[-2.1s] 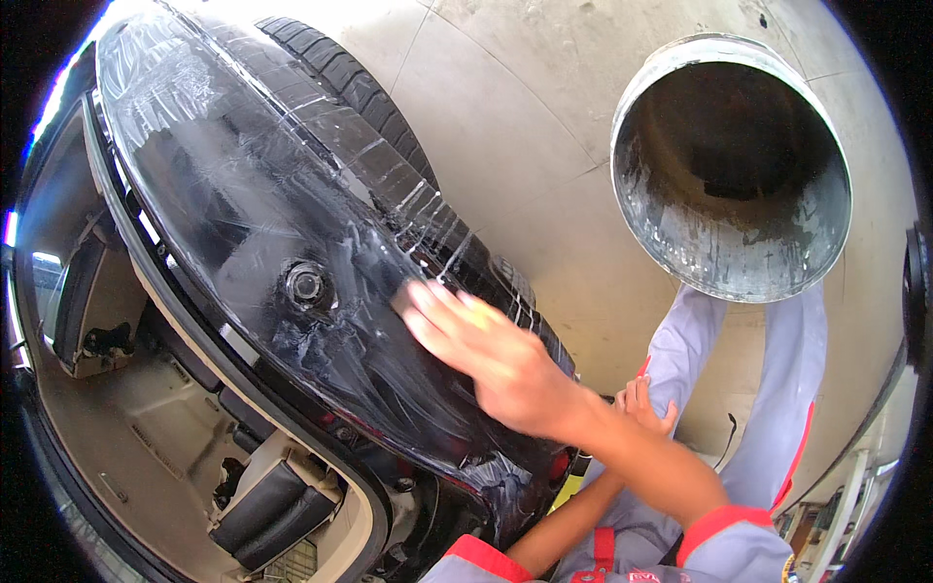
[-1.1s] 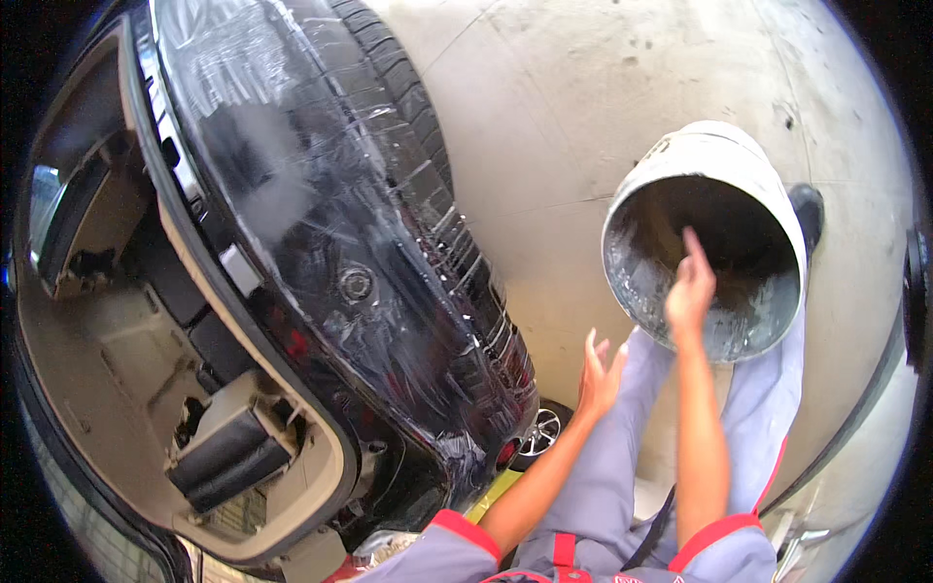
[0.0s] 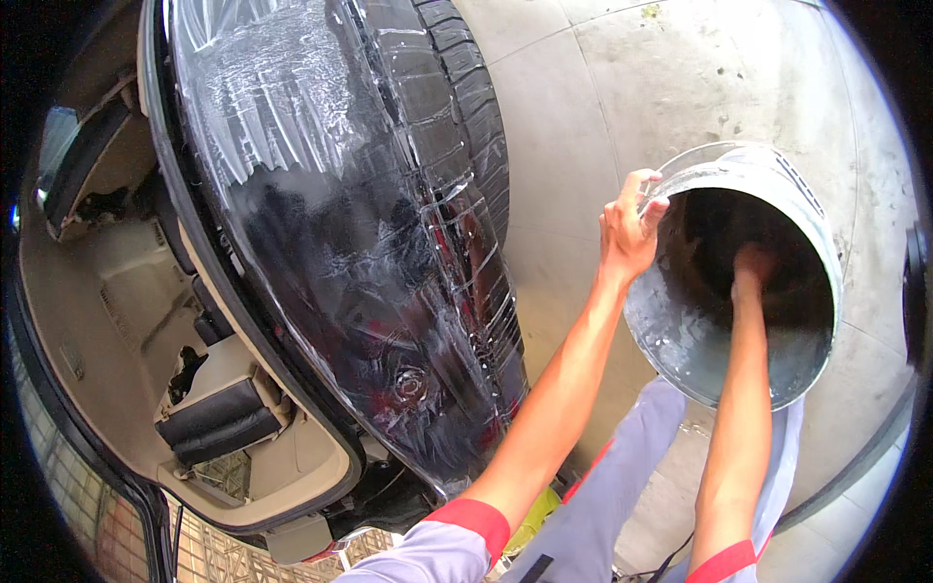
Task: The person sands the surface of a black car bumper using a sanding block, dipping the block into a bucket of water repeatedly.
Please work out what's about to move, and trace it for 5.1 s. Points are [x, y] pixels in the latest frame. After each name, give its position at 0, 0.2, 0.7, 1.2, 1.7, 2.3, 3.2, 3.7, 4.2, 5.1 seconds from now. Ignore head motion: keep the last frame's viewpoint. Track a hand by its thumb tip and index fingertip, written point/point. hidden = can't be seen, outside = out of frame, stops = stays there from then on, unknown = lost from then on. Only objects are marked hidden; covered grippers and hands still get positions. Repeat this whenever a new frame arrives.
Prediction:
small dark sanding block: [743, 273] [752, 258] [404, 272] [427, 325] [393, 247] [394, 259] [384, 214] [423, 281] [353, 147] [425, 318]
left hand: [667, 193]/[650, 172] [667, 198]/[641, 166] [629, 431]/[610, 384] [625, 461]/[612, 422] stops
right hand: [752, 246]/[763, 225] [741, 274]/[753, 246] [443, 336]/[395, 275] [456, 360]/[408, 316] [445, 348]/[406, 303] [431, 330]/[394, 277] [438, 295]/[383, 234] [454, 321]/[407, 267] [423, 257]/[365, 198] [442, 351]/[402, 309]

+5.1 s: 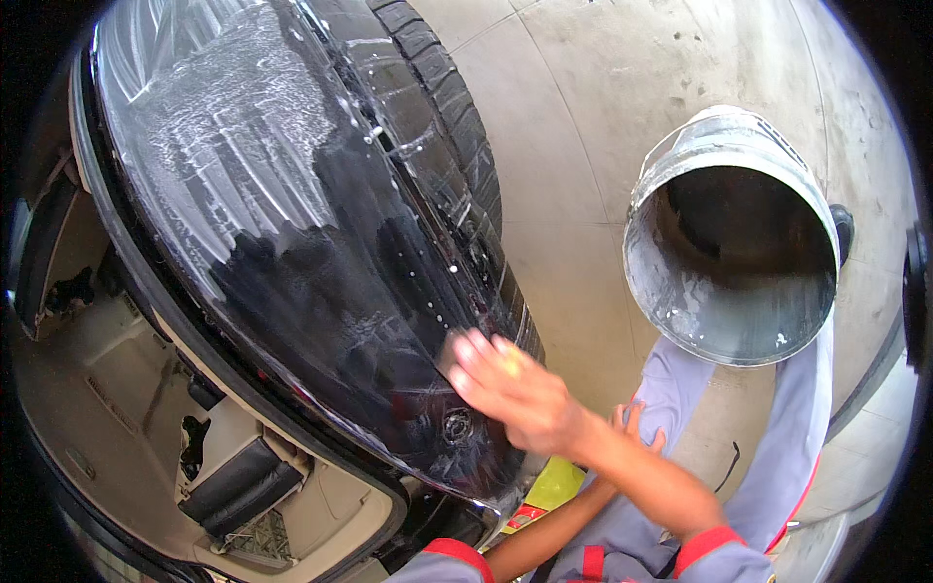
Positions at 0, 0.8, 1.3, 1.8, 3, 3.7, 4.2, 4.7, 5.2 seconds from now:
small dark sanding block: [453, 353] [442, 331] [495, 414] [557, 414] [864, 301] [787, 237] [776, 219] [758, 285] [771, 301]
paint-stained white bucket: [732, 245] [732, 245] [732, 245] [732, 245] [740, 245] [779, 287] [789, 298] [781, 304] [781, 304]
left hand: [660, 428]/[640, 400] [658, 430]/[641, 405] [662, 432]/[644, 407] [665, 423]/[639, 390] [694, 312]/[696, 296] [687, 288]/[672, 257] [696, 312]/[671, 282] [662, 455]/[653, 410] [640, 472]/[637, 438]
right hand: [477, 381]/[429, 351] [506, 408]/[467, 381] [515, 423]/[476, 405] [589, 431]/[562, 408] [859, 330]/[866, 299] [792, 256]/[788, 224] [767, 233]/[775, 208] [753, 295]/[770, 270] [767, 315]/[786, 289]

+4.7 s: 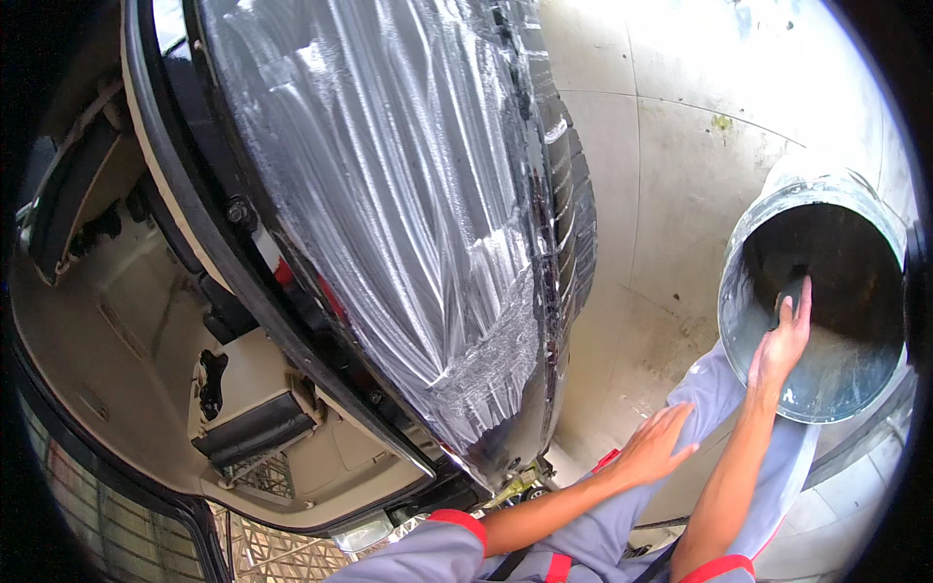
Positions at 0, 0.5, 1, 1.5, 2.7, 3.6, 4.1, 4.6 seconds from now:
small dark sanding block: [793, 290] [803, 303] [529, 301] [467, 298] [427, 272] [499, 326] [457, 233] [507, 344]
left hand: [692, 446]/[688, 401] [667, 464]/[669, 429] stops
right hand: [788, 297]/[804, 279] [800, 314]/[817, 295] [551, 375]/[523, 323] [488, 394]/[453, 340] [474, 388]/[441, 330] [510, 355]/[477, 302] [514, 357]/[475, 304] [517, 371]/[483, 323]

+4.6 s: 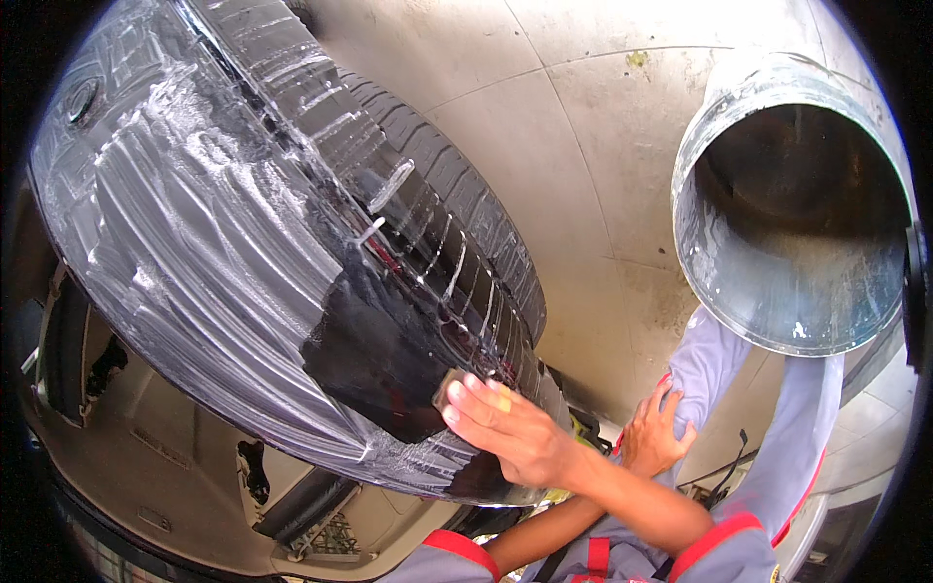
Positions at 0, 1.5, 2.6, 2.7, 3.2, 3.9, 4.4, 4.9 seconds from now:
small dark sanding block: [449, 391] [418, 374] [440, 391] [476, 415] [497, 422] [448, 401] [465, 408] [459, 403]
right hand: [472, 410]/[415, 382] [499, 433]/[451, 415] [508, 441]/[463, 427] [520, 444]/[482, 431] [519, 441]/[484, 426] [497, 433]/[456, 419] [495, 439]/[456, 421] [487, 432]/[445, 410]

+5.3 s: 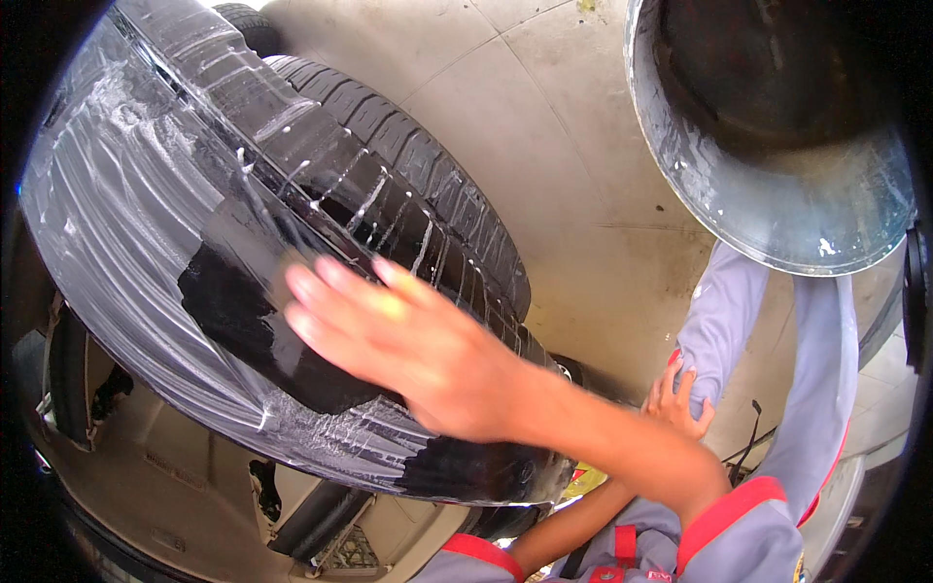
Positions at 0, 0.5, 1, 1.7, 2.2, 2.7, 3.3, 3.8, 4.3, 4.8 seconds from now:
small dark sanding block: [290, 283] [348, 333] [450, 400] [429, 377] [346, 313] [287, 257] [636, 201] hidden hidden hidden
paint-stained white bucket: [773, 121] [773, 121] [773, 121] [773, 121] [773, 121] [773, 121] [773, 121] [774, 86] hidden hidden
left hand: [704, 398]/[692, 368] [704, 400]/[692, 368] [707, 403]/[696, 371] [713, 400]/[700, 372] [709, 395]/[696, 369] [709, 393]/[695, 367] [718, 354]/[685, 308] [739, 228]/[746, 225] [751, 158]/[741, 150] [831, 135]/[773, 94]
right hand: [390, 359]/[314, 312] [443, 392]/[372, 363] [502, 428]/[447, 413] [496, 419]/[438, 404] [450, 382]/[362, 351] [406, 333]/[306, 290] [659, 250]/[633, 193] [761, 111]/[764, 98] [743, 37]/[743, 27] unknown

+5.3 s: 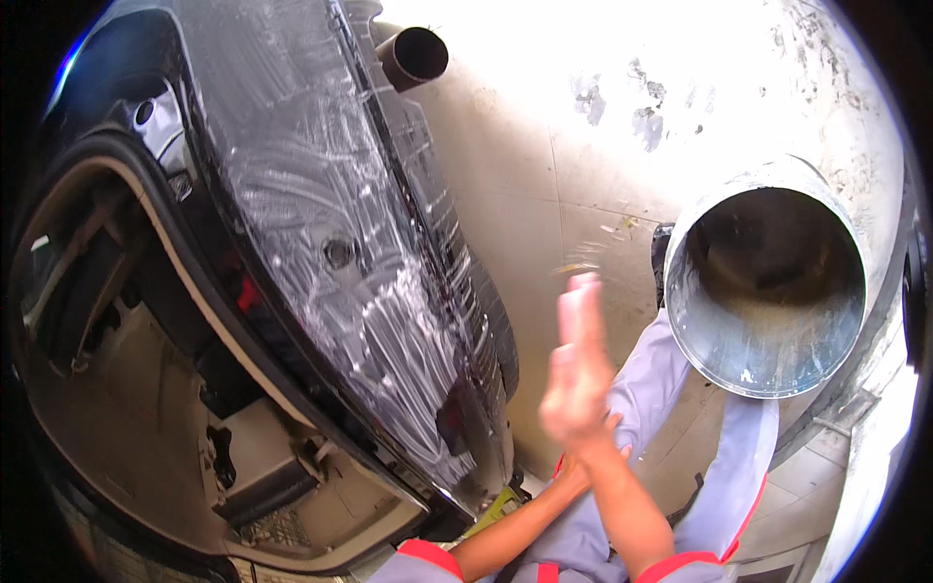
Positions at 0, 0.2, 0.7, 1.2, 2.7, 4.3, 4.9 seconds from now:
small dark sanding block: [577, 286] [403, 296] [421, 316] [422, 317] [369, 217] [382, 300] [402, 367]
left hand: [628, 446]/[620, 413] [619, 435]/[607, 406] [623, 435]/[612, 410] [620, 434]/[608, 407] [614, 434]/[606, 407] stops
right hand: [564, 349]/[566, 297] [428, 355]/[391, 308] [425, 352]/[398, 301] [430, 354]/[404, 306] [420, 304]/[383, 247] [408, 352]/[376, 309] [413, 388]/[376, 345]

